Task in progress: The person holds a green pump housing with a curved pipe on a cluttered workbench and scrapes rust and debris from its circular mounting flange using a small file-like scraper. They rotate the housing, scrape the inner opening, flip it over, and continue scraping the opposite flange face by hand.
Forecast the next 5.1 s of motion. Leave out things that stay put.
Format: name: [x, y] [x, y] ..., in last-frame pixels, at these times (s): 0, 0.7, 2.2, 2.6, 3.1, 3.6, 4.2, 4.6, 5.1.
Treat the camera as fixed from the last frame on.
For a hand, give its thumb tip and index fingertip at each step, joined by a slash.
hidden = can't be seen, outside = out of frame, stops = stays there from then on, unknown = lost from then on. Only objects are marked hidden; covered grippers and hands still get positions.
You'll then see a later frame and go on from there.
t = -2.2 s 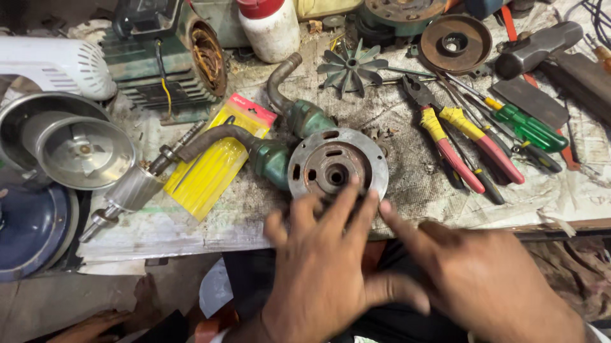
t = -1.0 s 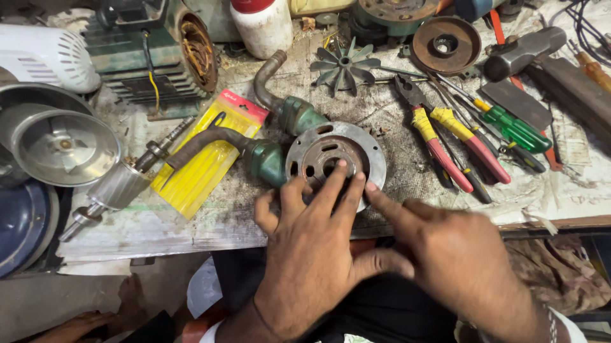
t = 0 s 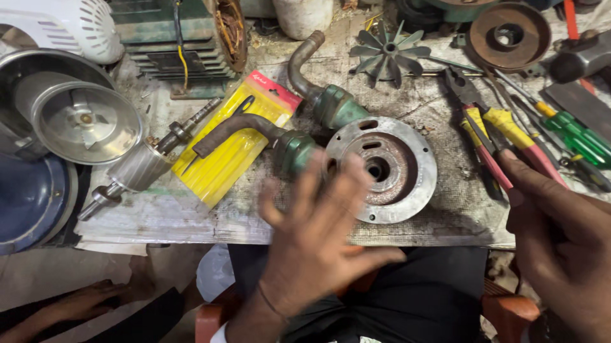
green pump housing with round flange and curved pipes: [360, 155] [360, 155] [376, 152] [378, 151] [376, 156] [373, 153] stops
small flat metal scraper: [493, 135] [453, 160] [441, 175] [383, 206] [395, 195] [380, 228] [445, 157] [436, 189] [435, 168]
left hand: [402, 261]/[365, 176] [361, 244]/[330, 198] [408, 208]/[341, 164] [380, 207]/[339, 159] [372, 204]/[334, 158] [372, 206]/[332, 165] [379, 208]/[330, 167] stops
right hand: [513, 209]/[503, 164] [495, 209]/[470, 169] [467, 237]/[444, 193] [442, 248]/[419, 200] [453, 241]/[428, 200] [446, 274]/[419, 232] [474, 225]/[451, 185] [476, 244]/[454, 194] [472, 230]/[448, 184]

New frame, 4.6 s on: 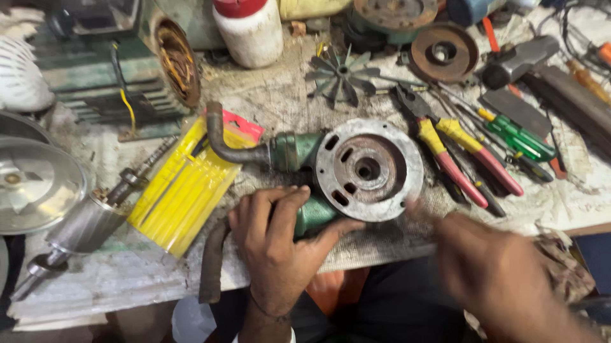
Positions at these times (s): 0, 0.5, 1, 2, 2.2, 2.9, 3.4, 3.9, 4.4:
small flat metal scraper: [406, 197] [402, 178] [408, 184] [389, 184] [391, 204] [395, 211] [391, 197] [391, 179] [401, 201]
left hand: [356, 227]/[305, 195] [356, 227]/[303, 197] [421, 266]/[385, 183] [437, 283]/[376, 174] [448, 300]/[379, 179] [447, 336]/[375, 190] [448, 310]/[374, 171] [447, 298]/[375, 164] [427, 308]/[382, 180]
right hand: [450, 244]/[422, 200] [444, 231]/[416, 192] [453, 241]/[427, 198] [440, 244]/[408, 202] [438, 252]/[408, 206] [439, 258]/[406, 206] [434, 247]/[403, 202] [439, 241]/[413, 197] [439, 240]/[426, 213]

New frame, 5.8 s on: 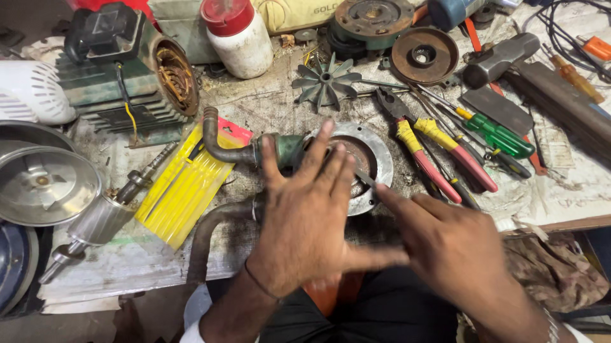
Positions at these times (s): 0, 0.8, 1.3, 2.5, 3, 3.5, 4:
small flat metal scraper: [367, 179] [371, 174] [383, 189] [428, 189] [370, 209] [382, 193] [385, 184]
left hand: [400, 270]/[341, 160] [407, 265]/[347, 155] [412, 293]/[356, 167] [379, 255]/[320, 157] [370, 247]/[304, 160] [371, 248]/[303, 160] [370, 254]/[304, 162]
right hand: [404, 229]/[384, 192] [410, 227]/[388, 187] [428, 237]/[400, 196] [439, 217]/[436, 185] [425, 247]/[399, 209] [430, 230]/[409, 198] [422, 228]/[407, 205]

